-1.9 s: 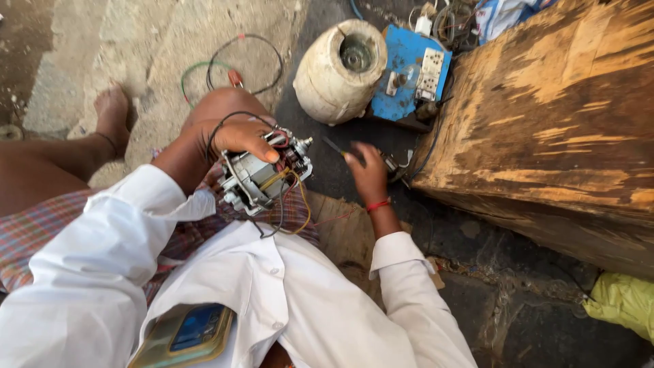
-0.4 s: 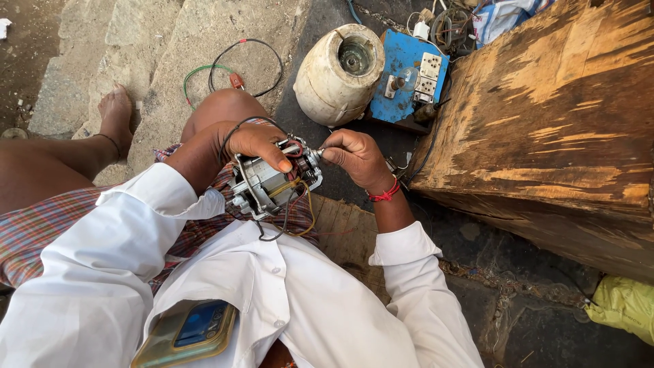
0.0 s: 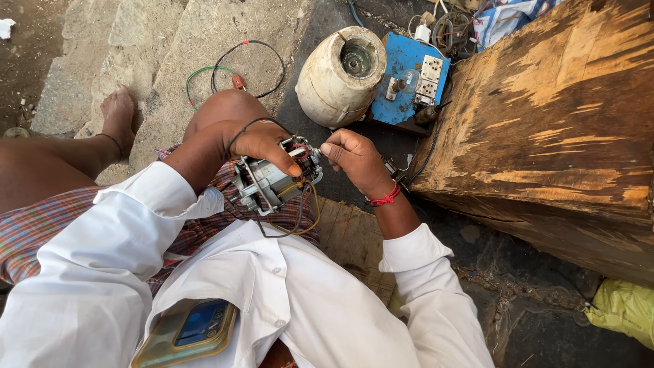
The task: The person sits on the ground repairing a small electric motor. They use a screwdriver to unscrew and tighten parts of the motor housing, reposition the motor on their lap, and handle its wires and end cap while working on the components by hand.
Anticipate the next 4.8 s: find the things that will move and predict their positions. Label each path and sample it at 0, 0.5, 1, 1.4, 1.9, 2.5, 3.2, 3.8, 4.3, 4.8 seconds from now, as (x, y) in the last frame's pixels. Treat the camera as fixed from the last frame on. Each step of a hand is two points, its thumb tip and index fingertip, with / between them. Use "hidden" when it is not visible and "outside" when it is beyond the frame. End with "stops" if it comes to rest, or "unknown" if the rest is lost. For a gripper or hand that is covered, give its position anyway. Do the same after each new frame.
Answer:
small electric motor with wires: (276, 176) (319, 131) (351, 171) (346, 170) (344, 179) (366, 198) (335, 166) (323, 166) (326, 166) (332, 168)
green and yellow screwdriver: hidden (381, 193) (381, 193) (381, 193) (381, 193) (381, 193) (381, 193) (381, 193) (364, 177) (364, 177)
left hand: (295, 172)/(296, 173) (340, 127)/(330, 131) (351, 153)/(358, 152) (343, 157)/(349, 156) (340, 164)/(345, 163) (359, 178)/(363, 174) (327, 149)/(333, 151) (317, 148)/(329, 153) (319, 143)/(336, 149) (335, 160)/(340, 155)
right hand: (328, 136)/(328, 145) (389, 100)/(384, 97) (362, 206)/(357, 207) (355, 202)/(351, 206) (350, 210)/(348, 214) (374, 227)/(371, 231) (335, 199)/(331, 203) (337, 201)/(324, 210) (382, 202)/(389, 194) (372, 193)/(377, 189)

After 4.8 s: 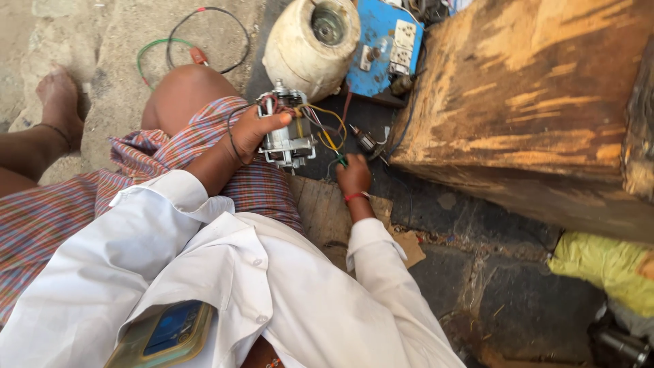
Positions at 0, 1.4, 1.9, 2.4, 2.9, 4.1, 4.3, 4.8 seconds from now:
small electric motor with wires: (285, 129) (294, 121) (300, 125) (301, 128) (299, 123) (305, 128) stops
green and yellow screwdriver: (330, 142) (382, 119) (382, 119) (379, 123) (379, 117) (382, 122) (380, 124) (376, 126)
left hand: (287, 118)/(295, 113) (306, 149)/(302, 86) (303, 152)/(304, 94) (302, 153)/(304, 97) (300, 150)/(304, 94) (304, 157)/(309, 99) (304, 158)/(310, 99) (301, 161)/(310, 104)
right hand: (339, 160)/(345, 154) (409, 132)/(413, 116) (412, 130)/(411, 114) (411, 130)/(409, 115) (410, 124)/(407, 111) (414, 127)/(412, 116) (412, 128)/(410, 115) (406, 129)/(407, 119)

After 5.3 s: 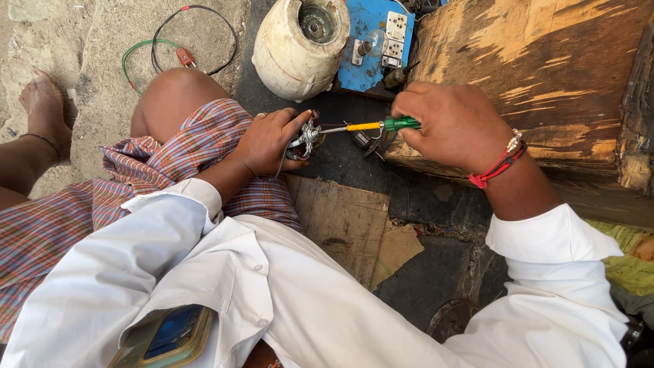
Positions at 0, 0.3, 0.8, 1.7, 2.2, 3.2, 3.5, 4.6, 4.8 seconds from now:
small electric motor with wires: (305, 138) (303, 133) (304, 132) (300, 130) (300, 126) (300, 125) (299, 126) (291, 109) (288, 108)
green and yellow screwdriver: (372, 126) (369, 122) (366, 119) (363, 119) (363, 113) (357, 110) (363, 111) (353, 147) (337, 146)
left hand: (303, 166)/(309, 110) (302, 164)/(306, 106) (305, 160)/(308, 101) (302, 156)/(303, 98) (302, 154)/(303, 95) (303, 153)/(302, 94) (302, 153)/(302, 95) (309, 131)/(287, 72) (305, 124)/(281, 75)
right hand: (400, 133)/(401, 119) (396, 127)/(404, 110) (383, 124)/(398, 105) (388, 122)/(387, 109) (392, 113)/(387, 102) (393, 114)/(390, 110) (376, 115)/(392, 110) (351, 166)/(362, 159) (339, 162)/(347, 153)

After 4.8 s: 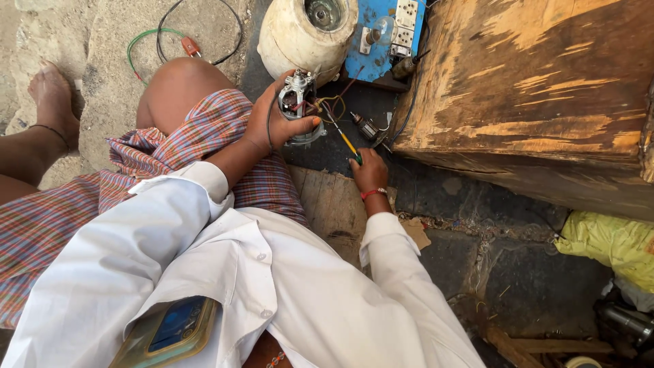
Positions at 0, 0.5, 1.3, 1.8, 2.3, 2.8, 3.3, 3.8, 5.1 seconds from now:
small electric motor with wires: (299, 105) (297, 114) (308, 110) (314, 121) (312, 122) (314, 121) (317, 122) (315, 122) (313, 126)
small dark metal spanner: hidden (329, 161) hidden hidden hidden (332, 122) (323, 113) (324, 114) (317, 116)
left hand: (317, 122)/(292, 71) (312, 115)/(291, 82) (317, 139)/(303, 79) (318, 150)/(311, 90) (315, 151)/(309, 96) (313, 150)/(306, 98) (316, 150)/(314, 100) stops
right hand: (349, 159)/(357, 150) (321, 160)/(327, 152) (298, 145)/(297, 128) (299, 143)/(295, 135) (301, 146)/(299, 138) (326, 128)/(331, 119) (313, 118)/(330, 120) (314, 121)/(329, 117) (319, 121)/(320, 113)

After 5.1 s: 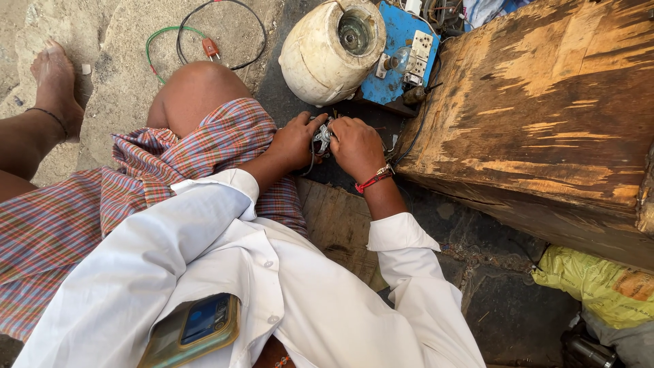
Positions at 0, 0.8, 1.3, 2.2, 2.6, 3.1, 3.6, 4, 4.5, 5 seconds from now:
right hand: (332, 136)/(334, 128) (333, 138)/(335, 132) (335, 142)/(332, 126) (334, 142)/(334, 130) (329, 139)/(339, 133) (338, 180)/(342, 172) (347, 161)/(351, 156) (333, 139)/(333, 129) (332, 139)/(336, 138) (335, 140)/(338, 137)

